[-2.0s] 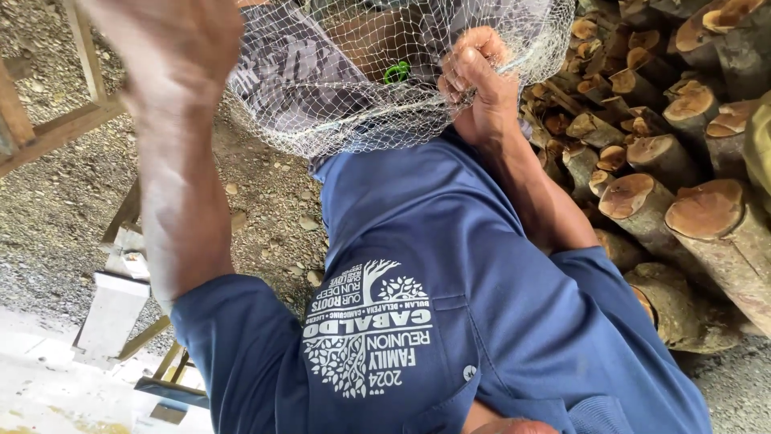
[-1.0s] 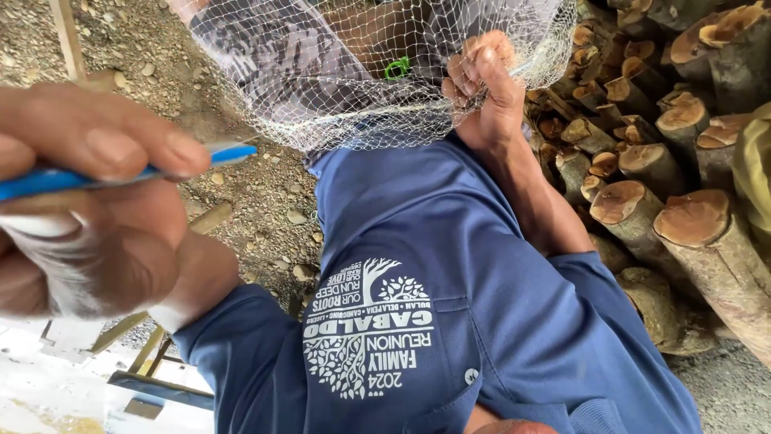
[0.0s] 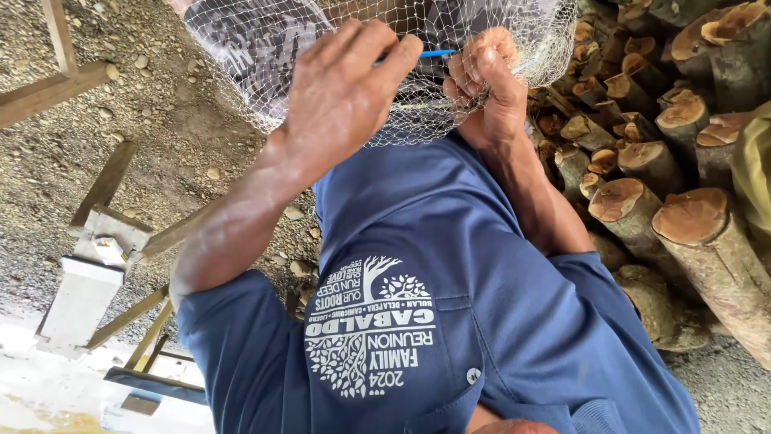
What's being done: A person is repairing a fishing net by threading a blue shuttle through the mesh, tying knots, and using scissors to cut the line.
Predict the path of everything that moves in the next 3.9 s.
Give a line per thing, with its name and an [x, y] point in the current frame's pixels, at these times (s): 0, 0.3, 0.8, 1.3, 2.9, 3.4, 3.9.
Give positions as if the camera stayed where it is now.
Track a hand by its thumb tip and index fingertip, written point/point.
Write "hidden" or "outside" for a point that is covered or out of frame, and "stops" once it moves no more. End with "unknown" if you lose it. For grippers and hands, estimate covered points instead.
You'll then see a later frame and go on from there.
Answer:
blue net shuttle: [388, 55] [418, 56] [406, 71] [318, 90] [441, 73] [417, 53] [390, 31]
left hand: [391, 50]/[408, 40] [411, 55]/[433, 40] [417, 63]/[428, 67] [332, 83]/[328, 75] [475, 90]/[491, 59] unknown
right hand: [478, 50]/[479, 57] [480, 53]/[481, 63] [478, 53]/[477, 59] [479, 60]/[478, 62] [453, 83]/[460, 67] [462, 70]/[459, 76] [472, 63]/[471, 65]

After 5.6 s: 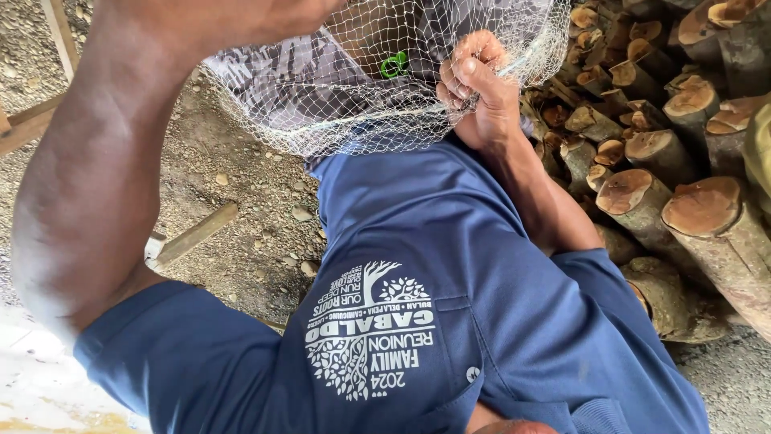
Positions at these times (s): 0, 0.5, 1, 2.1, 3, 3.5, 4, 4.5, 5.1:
blue net shuttle: hidden hidden hidden hidden [462, 47] [327, 117] [370, 212] [435, 205] [435, 194]
white mesh fishing net: [401, 77] [403, 78] [409, 83] [408, 98] [383, 64] [394, 74] [389, 77] [388, 73] [397, 69]
right hand: [460, 63]/[462, 63] [459, 60]/[462, 62] [457, 60]/[460, 61] [484, 44]/[475, 68] [462, 56]/[451, 49] [466, 55]/[454, 61] [463, 57]/[451, 63] [438, 69]/[449, 72] [472, 40]/[472, 71]

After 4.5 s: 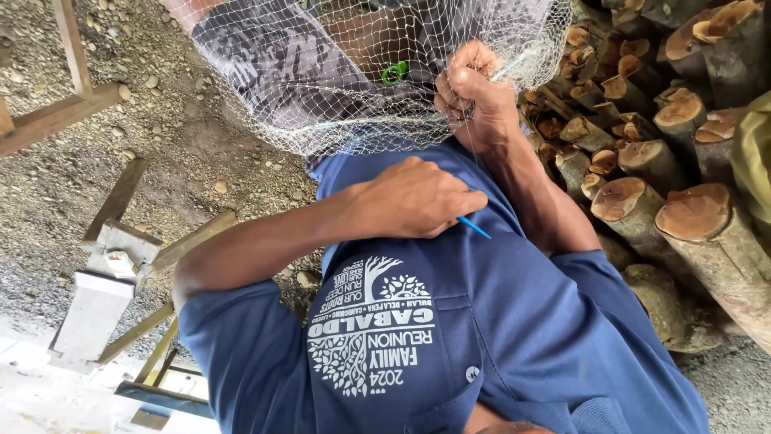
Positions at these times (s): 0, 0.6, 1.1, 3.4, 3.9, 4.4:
blue net shuttle: [443, 207] [446, 195] [395, 88] hidden hidden hidden
white mesh fishing net: [401, 77] [410, 74] [426, 59] [423, 79] [424, 89] [437, 85]
left hand: [457, 209]/[459, 205] [467, 197]/[470, 190] [417, 87]/[418, 69] unknown
right hand: [451, 73]/[460, 77] [483, 47]/[482, 77] [537, 27]/[508, 26] [474, 67]/[475, 59] [475, 58]/[473, 69] [503, 38]/[493, 47]

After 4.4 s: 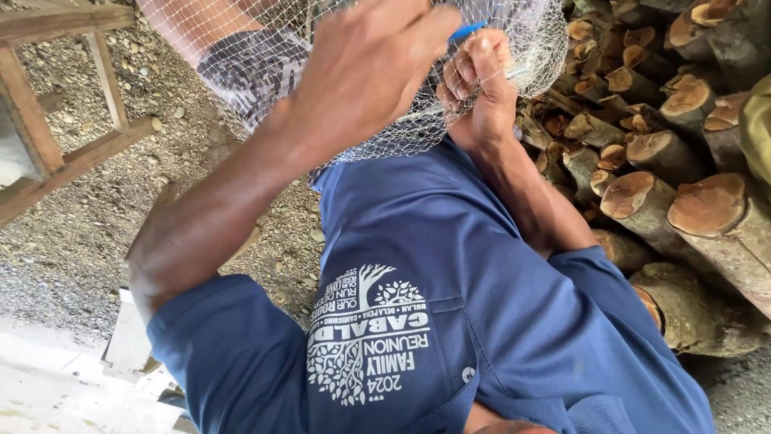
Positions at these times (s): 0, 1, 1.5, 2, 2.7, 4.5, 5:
blue net shuttle: hidden [435, 92] [430, 89] [401, 30] [437, 100] hidden hidden
white mesh fishing net: [422, 94] [383, 80] [376, 84] [400, 87] [387, 77] [402, 95] [397, 93]
right hand: [480, 43]/[473, 53] [462, 58]/[463, 61] [441, 74]/[445, 73] [441, 74]/[445, 75] [444, 84]/[431, 86] [437, 85]/[445, 82] [438, 89]/[444, 86]

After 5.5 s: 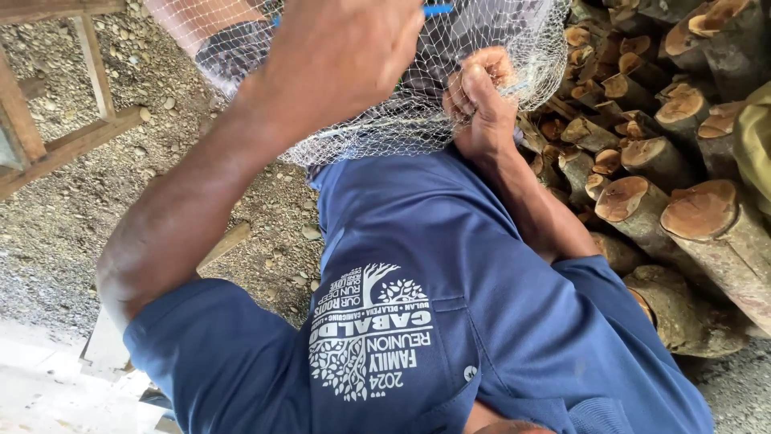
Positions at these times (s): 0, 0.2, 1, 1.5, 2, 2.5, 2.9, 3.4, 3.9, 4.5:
blue net shuttle: [367, 14] [389, 56] [411, 60] [557, 178] [543, 215] [442, 125] [598, 216] [497, 158] [434, 91] [439, 63]
white mesh fishing net: [410, 87] [408, 85] [393, 77] [393, 80] [392, 78] [383, 76] [386, 78] [391, 73] [381, 75] [381, 74]
left hand: [426, 15]/[402, 26] [408, 55]/[426, 48] [435, 61]/[433, 32] [590, 217]/[583, 207] [567, 226]/[594, 217] [446, 102]/[449, 89] [615, 215]/[646, 214] [515, 145]/[527, 138] [440, 83]/[447, 75] [466, 72]/[467, 27]
right hand: [467, 70]/[471, 69] [467, 66]/[472, 70] [465, 67]/[468, 70] [461, 66]/[460, 67] [499, 39]/[469, 78] [496, 45]/[466, 62] [453, 61]/[459, 50] [506, 29]/[477, 40] [510, 32]/[472, 51] [497, 39]/[458, 60]

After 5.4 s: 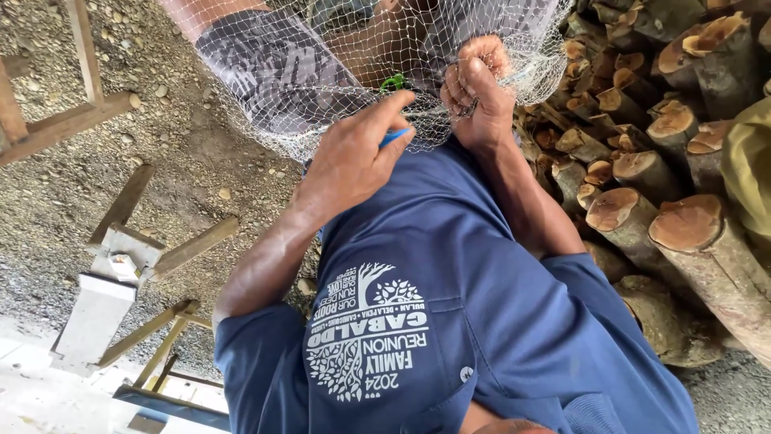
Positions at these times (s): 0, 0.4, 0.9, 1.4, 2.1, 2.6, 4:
blue net shuttle: [373, 148] [394, 170] [399, 172] [400, 175] [451, 171] [392, 40] [353, 74]
left hand: [413, 134]/[413, 94] [430, 163]/[443, 143] [424, 177]/[435, 159] [431, 173]/[424, 174] [488, 158]/[501, 132] [415, 44]/[431, 42] [406, 63]/[408, 43]
right hand: [466, 60]/[467, 60] [465, 64]/[463, 65] [456, 73]/[464, 75] [455, 80]/[460, 83] [488, 71]/[483, 73] [487, 59]/[478, 73] [455, 74]/[461, 70]

